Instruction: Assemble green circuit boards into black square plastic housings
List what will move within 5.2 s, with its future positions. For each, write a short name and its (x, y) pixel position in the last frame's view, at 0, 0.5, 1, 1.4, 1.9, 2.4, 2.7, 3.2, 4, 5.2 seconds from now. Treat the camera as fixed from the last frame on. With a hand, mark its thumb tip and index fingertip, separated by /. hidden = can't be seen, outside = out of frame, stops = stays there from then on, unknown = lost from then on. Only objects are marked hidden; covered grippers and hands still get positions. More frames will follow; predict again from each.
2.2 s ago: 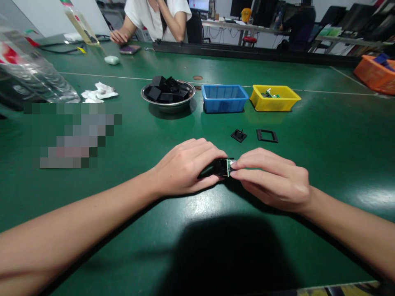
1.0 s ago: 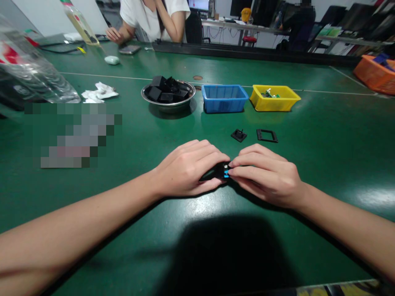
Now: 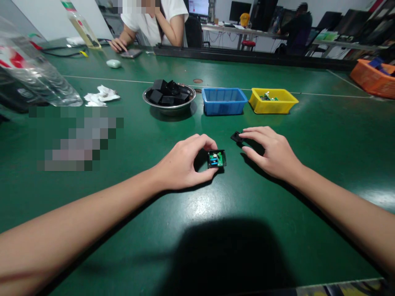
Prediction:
black square plastic housing: (217, 160) (214, 158) (218, 165) (224, 173) (227, 177) (226, 176) (227, 176) (227, 177) (227, 179) (226, 176)
green circuit board: (216, 160) (214, 157) (218, 165) (224, 173) (226, 175) (226, 175) (226, 175) (226, 175) (227, 177) (226, 173)
black rectangular plastic frame: (264, 138) (263, 138) (262, 138) (234, 170) (227, 173) (226, 172) (226, 173) (226, 174) (227, 176) (226, 172)
left hand: (215, 167)/(216, 154) (219, 170)/(213, 147) (217, 173)/(212, 161) (228, 192)/(220, 166) (222, 188)/(220, 166) (220, 184)/(219, 168) (221, 184)/(219, 168) (222, 185)/(219, 171) (223, 188)/(219, 175) (220, 185)/(216, 170)
right hand: (244, 149)/(237, 139) (249, 148)/(242, 134) (265, 145)/(261, 135) (250, 180)/(234, 162) (240, 184)/(225, 169) (236, 187)/(222, 165) (234, 186)/(224, 165) (234, 187)/(223, 168) (235, 191)/(225, 170) (249, 145)/(245, 126)

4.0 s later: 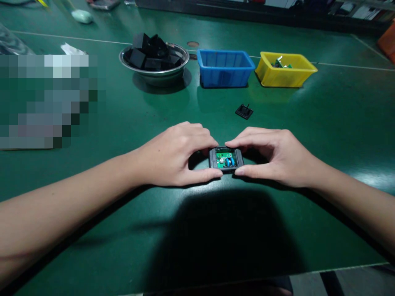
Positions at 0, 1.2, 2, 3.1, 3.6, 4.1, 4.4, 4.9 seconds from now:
black square plastic housing: (226, 162) (224, 158) (223, 153) stops
green circuit board: (226, 160) (224, 156) (223, 151) stops
black rectangular plastic frame: (226, 159) (224, 155) (223, 149) stops
black square cover with pegs: (244, 111) (244, 111) (243, 133) (236, 138) (246, 136) (250, 142) (248, 142) (255, 129)
left hand: (220, 172)/(216, 158) (217, 168)/(212, 152) (216, 164)/(210, 149) (215, 164)/(211, 150) (216, 164)/(210, 150) (216, 164)/(211, 149) (216, 165)/(210, 149) (217, 166)/(214, 148)
right hand: (234, 176)/(223, 152) (253, 123)/(249, 100) (253, 128)/(245, 128) (246, 143)/(232, 124) (254, 138)/(254, 138) (257, 144)/(262, 149) (258, 150)/(236, 135) (253, 145)/(241, 118)

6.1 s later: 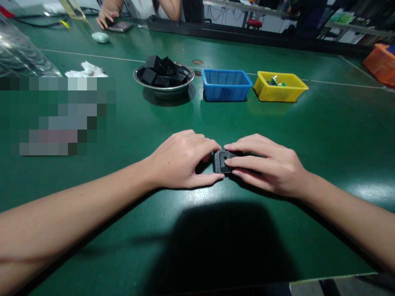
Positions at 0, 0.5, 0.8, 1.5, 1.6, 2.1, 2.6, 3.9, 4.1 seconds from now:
black square plastic housing: (225, 166) (224, 165) (225, 165) (229, 161) (230, 155) (229, 158) (227, 172) stops
black rectangular plastic frame: (220, 162) (220, 161) (221, 161) (227, 157) (230, 150) (229, 153) (227, 167) stops
black square cover with pegs: (228, 162) (227, 160) (228, 160) (233, 160) (232, 156) (229, 160) (227, 174) (230, 170) (230, 172)
left hand: (222, 175)/(219, 156) (222, 173)/(217, 156) (223, 172)/(217, 156) (224, 171)/(228, 149) (225, 161)/(227, 138) (227, 156)/(213, 162) (234, 168)/(213, 176) (232, 182)/(222, 179) (232, 183)/(223, 180)
right hand: (236, 172)/(227, 167) (235, 172)/(230, 166) (234, 171)/(227, 161) (231, 161)/(234, 159) (234, 155)/(240, 155) (236, 155)/(232, 144) (229, 173)/(233, 165) (229, 190)/(230, 162) (228, 194)/(231, 164)

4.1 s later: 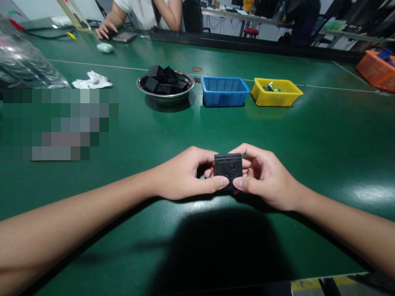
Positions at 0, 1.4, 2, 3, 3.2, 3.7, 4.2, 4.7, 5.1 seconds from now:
black square plastic housing: (228, 173) (230, 184) (230, 195) (226, 194) (227, 199) (228, 204) (228, 204) (226, 175) (225, 174)
left hand: (230, 185)/(222, 182) (221, 185)/(205, 180) (227, 201)/(205, 190) (222, 197)/(207, 190) (225, 202)/(206, 194) (228, 209)/(205, 198) (228, 213)/(204, 201) (226, 190)/(212, 177) (223, 174)/(206, 177)
right hand: (227, 196)/(230, 167) (228, 190)/(231, 178) (229, 212)/(240, 190) (225, 203)/(236, 187) (225, 210)/(237, 191) (227, 219)/(240, 195) (229, 221)/(242, 199) (229, 184)/(244, 183) (227, 174)/(240, 179)

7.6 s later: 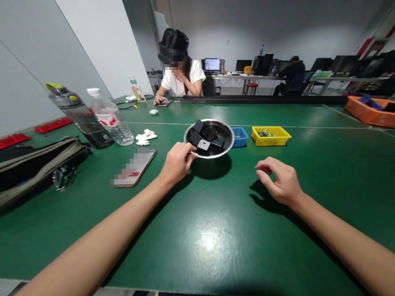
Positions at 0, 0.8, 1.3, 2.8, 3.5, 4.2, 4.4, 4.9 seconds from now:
metal bowl of black housings: (209, 138) (203, 134) (188, 137) stops
black square plastic housing: hidden (259, 166) (240, 190) (232, 196) stops
blue plastic bin: (239, 136) (239, 136) (239, 136) (232, 138) (222, 159) (233, 150) (233, 150) (223, 156)
left hand: (193, 153)/(196, 153) (190, 148)/(192, 147) (180, 145)/(181, 141) (196, 157)/(190, 149) (221, 177)/(225, 171) (217, 173)/(210, 183) (219, 180)/(215, 187) (214, 170)/(220, 165)
right hand: (257, 171)/(257, 173) (259, 174)/(258, 160) (240, 193)/(234, 183) (241, 151)/(239, 149) (240, 173)/(238, 174) (245, 164)/(246, 166) (246, 163)/(246, 165) (242, 169)/(240, 170)

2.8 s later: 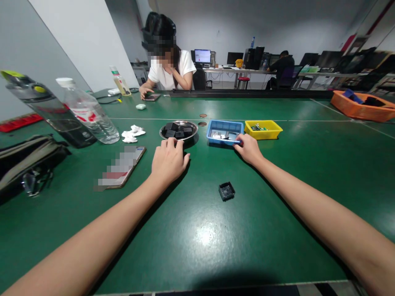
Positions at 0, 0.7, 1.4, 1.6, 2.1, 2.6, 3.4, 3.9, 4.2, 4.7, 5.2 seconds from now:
blue plastic bin: (225, 133) (216, 155) (226, 145) (226, 145) (217, 152) (212, 155) (222, 135) stops
black rectangular plastic frame: hidden (232, 151) (232, 151) (232, 151) (232, 151) (220, 158) (221, 172) stops
yellow bin of circuit boards: (264, 129) (264, 129) (264, 129) (264, 129) (264, 129) (264, 129) (264, 129) (264, 131) (266, 123) (235, 135) (236, 136)
left hand: (188, 154)/(181, 145) (215, 173)/(218, 167) (211, 169)/(204, 179) (213, 176)/(209, 184) (208, 166)/(213, 161) (216, 169)/(216, 159) (213, 168)/(215, 173) (213, 172)/(213, 178) (212, 172)/(211, 176) (211, 171)/(209, 174) (211, 171)/(208, 174)
right hand: (234, 146)/(232, 144) (234, 168)/(232, 169) (239, 159)/(239, 161) (239, 158)/(240, 160) (235, 164)/(233, 165) (230, 168)/(228, 169) (241, 151)/(239, 135) (253, 141)/(259, 134) (256, 138)/(261, 132) (233, 154)/(237, 148) (233, 156)/(235, 150)

